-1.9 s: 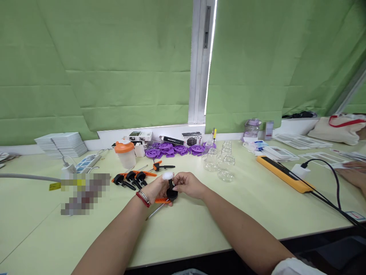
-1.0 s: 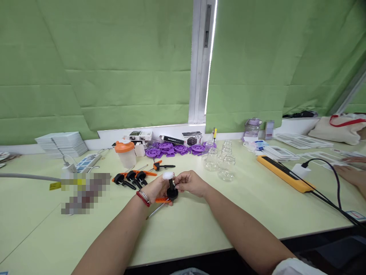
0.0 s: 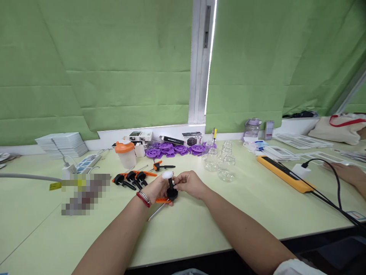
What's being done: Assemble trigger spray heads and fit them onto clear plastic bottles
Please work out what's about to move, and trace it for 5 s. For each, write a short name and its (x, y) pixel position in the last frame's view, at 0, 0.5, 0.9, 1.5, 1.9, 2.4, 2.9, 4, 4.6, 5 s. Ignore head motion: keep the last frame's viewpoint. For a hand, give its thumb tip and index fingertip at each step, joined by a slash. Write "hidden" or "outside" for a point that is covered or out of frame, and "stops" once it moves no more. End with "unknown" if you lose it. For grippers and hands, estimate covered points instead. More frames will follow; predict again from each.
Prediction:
black and orange trigger spray head: (172, 193) (172, 193) (172, 193) (172, 193) (172, 193) (172, 193) (172, 193) (174, 168) stops
black and orange trigger spray head: (141, 176) (141, 176) (141, 176) (141, 176) (141, 176) (141, 176) (141, 176) (141, 176) (141, 179) (151, 180)
left hand: (174, 172)/(181, 183) (174, 172)/(182, 183) (174, 172)/(182, 184) (174, 172)/(182, 185) (175, 172)/(183, 186) (174, 172)/(182, 185) (173, 171)/(183, 185) (185, 192)/(174, 161) (139, 171)/(137, 167) (149, 174)/(147, 171)
right hand: (174, 189)/(176, 184) (174, 187)/(175, 185) (174, 184)/(174, 184) (175, 186)/(174, 184) (174, 184)/(174, 185) (174, 184)/(174, 183) (174, 183)/(174, 182) (173, 176)/(176, 182) (188, 170)/(186, 172) (186, 171)/(184, 171)

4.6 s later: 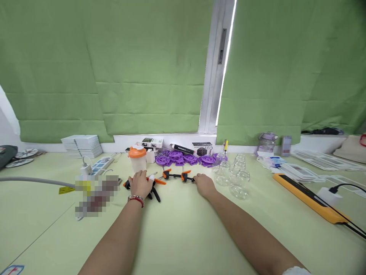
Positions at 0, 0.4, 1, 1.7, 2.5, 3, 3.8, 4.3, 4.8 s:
black and orange trigger spray head: (185, 177) (185, 179) (183, 178) (184, 178) (184, 178) (184, 178) (185, 177) (188, 179) (183, 184)
black and orange trigger spray head: (151, 186) (160, 187) (163, 184) (160, 182) stops
left hand: (150, 177)/(148, 172) (158, 181)/(156, 178) (165, 181)/(159, 172) (193, 237)/(199, 207) unknown
right hand: (198, 181)/(195, 182) (196, 182)/(194, 182) (193, 183)/(193, 177) (200, 221)/(196, 196) (199, 216)/(196, 194) (198, 213)/(196, 193) (197, 188)/(196, 183) (205, 183)/(200, 183) (202, 190)/(200, 185)

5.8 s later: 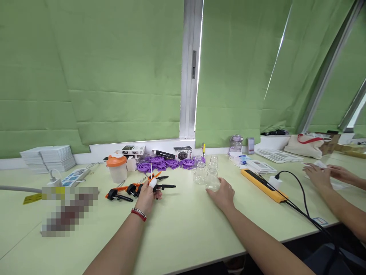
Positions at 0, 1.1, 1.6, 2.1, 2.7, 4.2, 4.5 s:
clear plastic bottle: (213, 180) (177, 189) (177, 189) (178, 189) (177, 190) stops
left hand: (157, 179)/(157, 181) (161, 181)/(161, 186) (162, 181)/(164, 185) (161, 181)/(163, 190) stops
right hand: (209, 188)/(218, 178) (189, 196)/(178, 181) (188, 197)/(178, 181) (184, 198)/(182, 176) (183, 196)/(184, 177) (187, 184)/(182, 184) (185, 190)/(181, 186)

